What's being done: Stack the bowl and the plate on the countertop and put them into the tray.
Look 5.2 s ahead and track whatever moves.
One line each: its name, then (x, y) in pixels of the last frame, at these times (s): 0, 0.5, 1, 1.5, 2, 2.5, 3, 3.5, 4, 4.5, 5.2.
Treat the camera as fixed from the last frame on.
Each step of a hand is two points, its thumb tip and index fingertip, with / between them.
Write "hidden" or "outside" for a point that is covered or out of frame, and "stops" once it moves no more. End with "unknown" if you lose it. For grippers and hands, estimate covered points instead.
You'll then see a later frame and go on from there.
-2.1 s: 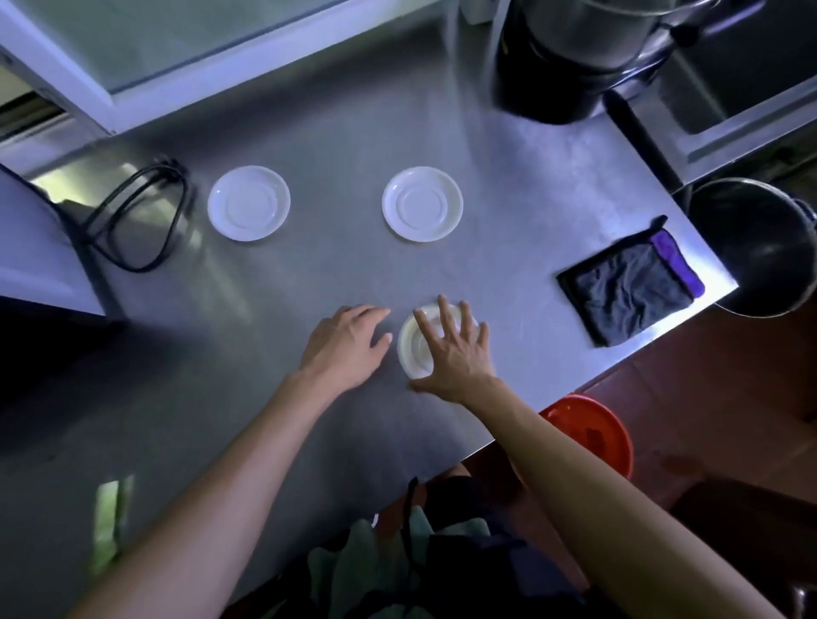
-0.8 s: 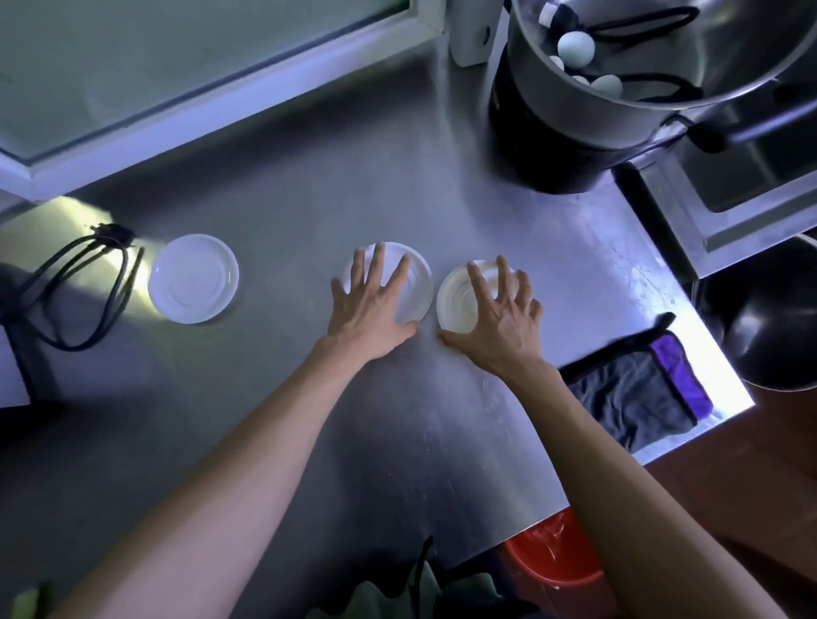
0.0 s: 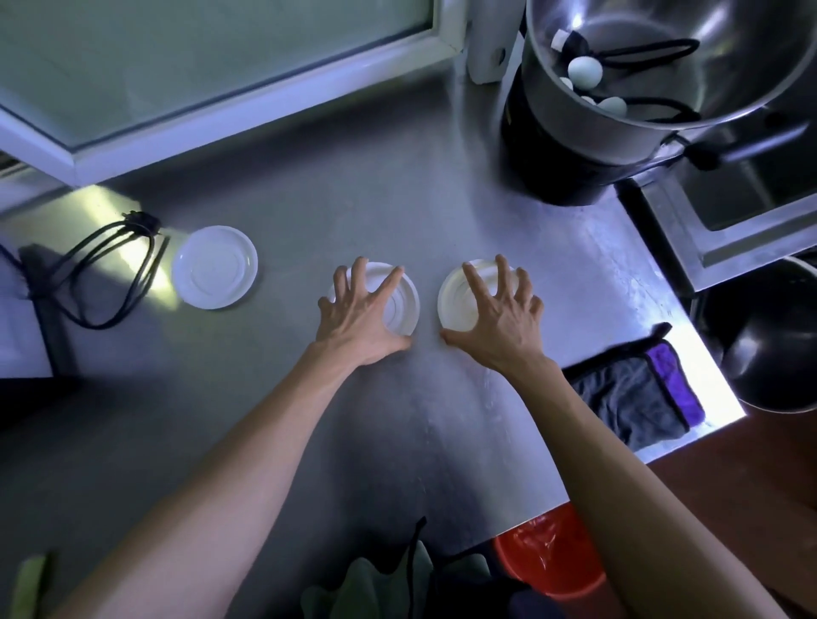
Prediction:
small white plate: (479, 300) (370, 356) (165, 544) outside outside outside outside outside outside outside outside
small white plate: (378, 303) (266, 380) (66, 599) outside outside outside outside outside outside outside outside
left hand: (409, 346)/(399, 271) (321, 409)/(285, 329) (162, 588)/(75, 524) outside outside outside outside outside outside outside outside
right hand: (442, 335)/(470, 264) (347, 394)/(357, 308) (186, 562)/(159, 472) outside outside outside outside outside outside outside outside

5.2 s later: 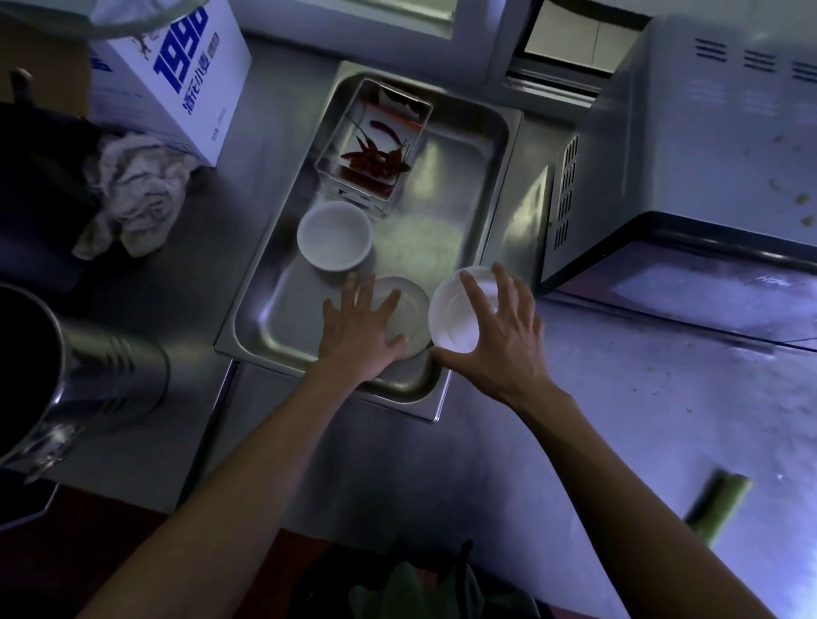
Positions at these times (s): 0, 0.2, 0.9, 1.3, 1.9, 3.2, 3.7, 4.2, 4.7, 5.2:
small white plate: (472, 311) (426, 294) (387, 314) (386, 315) (393, 321) stops
left hand: (409, 334)/(395, 286) (358, 324)/(350, 289) (315, 330)/(318, 302) (322, 330)/(324, 300) (480, 395)/(485, 362) outside outside outside outside outside
right hand: (432, 354)/(469, 273) (388, 338)/(420, 253) (355, 348)/(377, 281) (354, 340)/(379, 280) (538, 412)/(557, 371) outside outside outside outside outside

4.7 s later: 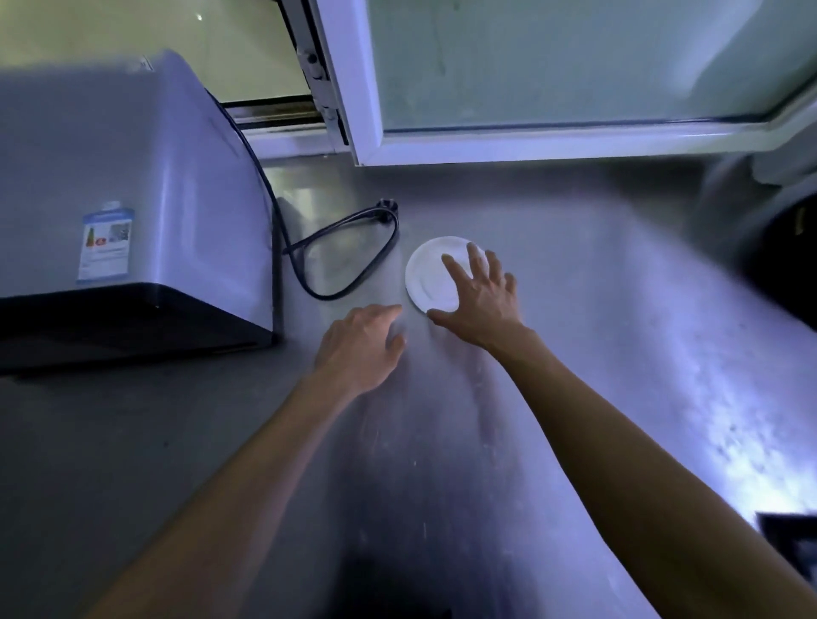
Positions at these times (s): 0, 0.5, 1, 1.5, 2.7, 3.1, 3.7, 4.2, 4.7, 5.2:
small white plate: (447, 276) (443, 273) (431, 310) (349, 401) (245, 571) (241, 561) (140, 606) outside outside outside
green celery stalk: (159, 586) (159, 586) (159, 586) (159, 586) (168, 569) (173, 562) outside outside outside outside
left hand: (401, 330)/(394, 304) (398, 314)/(393, 296) (375, 350)/(368, 323) (274, 464)/(265, 423) (163, 594)/(158, 564) (165, 583)/(158, 557) outside outside outside outside
right hand: (428, 314)/(449, 256) (406, 311)/(427, 242) (395, 348)/(414, 274) (317, 459)/(322, 366) outside/(215, 538) outside/(210, 530) outside/(95, 580) outside outside outside

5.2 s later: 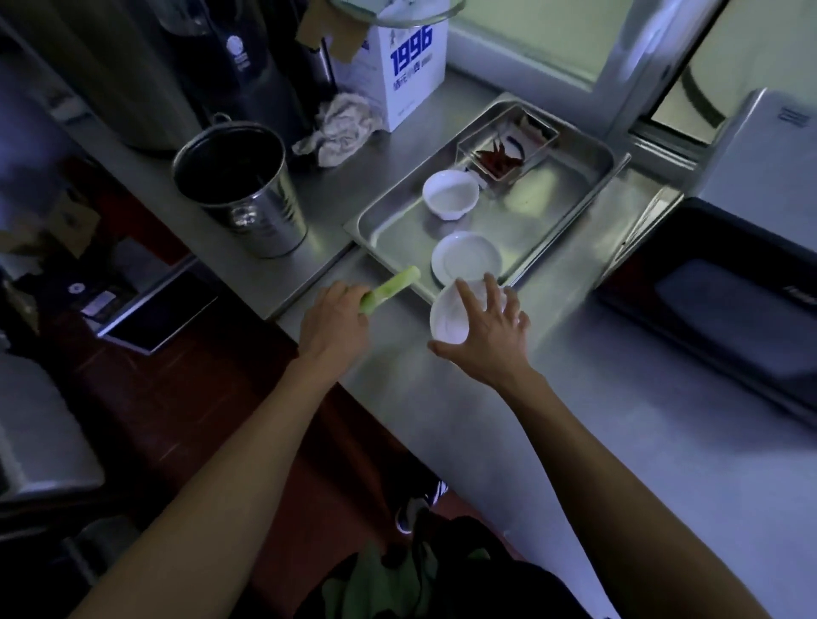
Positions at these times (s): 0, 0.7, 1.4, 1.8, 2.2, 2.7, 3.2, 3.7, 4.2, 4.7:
small white plate: (468, 319) (464, 253) (463, 262) stops
green celery stalk: (370, 300) (404, 209) (423, 204) (428, 212) (451, 237) (465, 258) (466, 259) (461, 250) (455, 255) (455, 255)
left hand: (362, 314)/(365, 293) (393, 215)/(401, 199) (406, 207)/(418, 193) (412, 211)/(425, 198) (436, 234)/(451, 226) (450, 252)/(469, 245) (452, 253)/(465, 247) (464, 271)/(470, 260) (489, 298)/(503, 289) (559, 413)/(582, 397)
right hand: (430, 347)/(463, 281) (432, 276)/(468, 225) (426, 264)/(468, 234) (432, 260)/(474, 234) (464, 252)/(488, 227) (493, 265)/(495, 257) (491, 270)/(493, 258) (493, 291)/(495, 269) (528, 332)/(543, 308) (602, 470)/(632, 449)

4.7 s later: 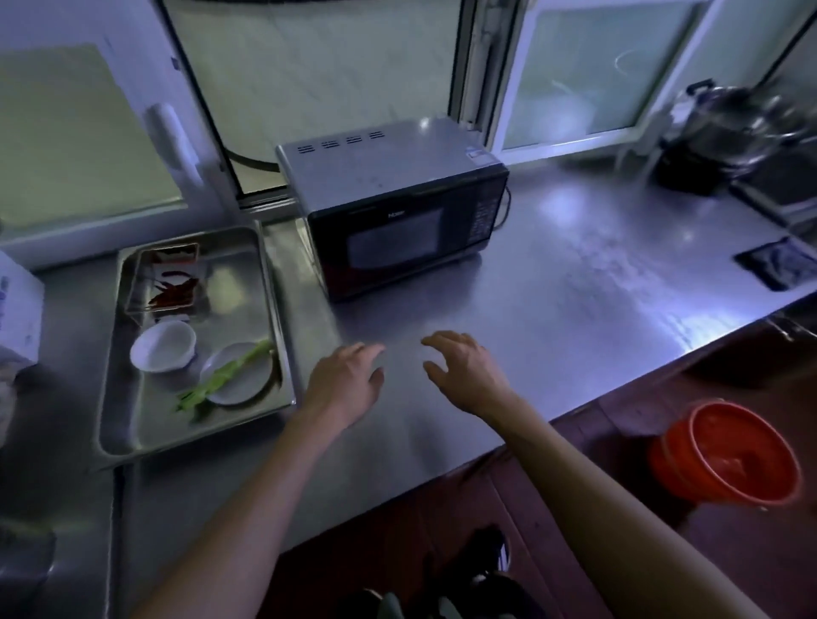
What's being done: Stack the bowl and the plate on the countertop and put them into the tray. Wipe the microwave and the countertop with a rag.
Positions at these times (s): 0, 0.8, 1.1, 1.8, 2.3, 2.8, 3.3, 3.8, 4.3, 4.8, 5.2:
dark gray and purple rag: (780, 263) (780, 263) (780, 263) (780, 263) (780, 263) (782, 261) (770, 264) (756, 265) (697, 251) (646, 266) (595, 276)
left hand: (382, 366)/(382, 347) (717, 361)/(710, 348) (782, 372)/(777, 361) (777, 288)/(773, 284) (783, 259)/(777, 252) (781, 275)/(774, 254) (780, 283)/(773, 263) (753, 269)/(754, 259) (697, 264)/(698, 247) (653, 293)/(651, 267) (599, 315)/(598, 281)
right hand: (426, 361)/(424, 338) (754, 383)/(745, 362) outside outside (814, 280)/(815, 263) (799, 274)/(801, 257) (787, 276)/(793, 259) (777, 271)/(770, 263) (722, 254)/(714, 243) (679, 270)/(668, 254) (630, 277)/(619, 262)

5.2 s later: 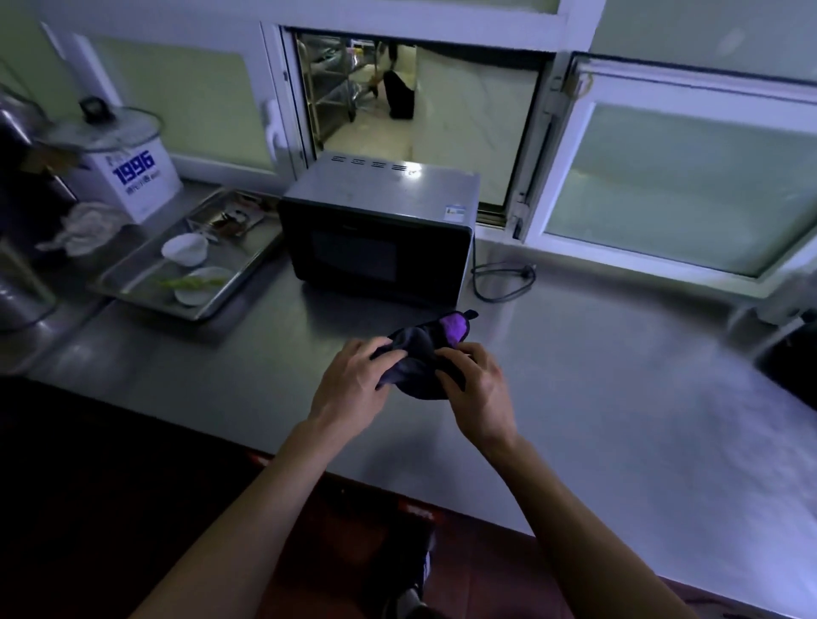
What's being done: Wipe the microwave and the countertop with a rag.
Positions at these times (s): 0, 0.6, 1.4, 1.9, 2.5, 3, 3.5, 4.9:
dark gray and purple rag: (424, 355) (400, 255) (429, 203) (422, 199) (365, 188) (344, 182) (414, 202) (396, 172)
left hand: (381, 384)/(399, 353) (366, 272)/(382, 250) (404, 208)/(418, 188) (387, 201)/(390, 184) (307, 190)/(309, 189) (297, 190)/(301, 186) (357, 206)/(361, 197) (335, 175)/(339, 176)
right hand: (444, 373)/(443, 352) (417, 266)/(418, 253) (444, 212)/(449, 202) (395, 202)/(423, 191) (333, 190)/(361, 175) (315, 185)/(343, 174) (387, 203)/(415, 192) (366, 171)/(394, 160)

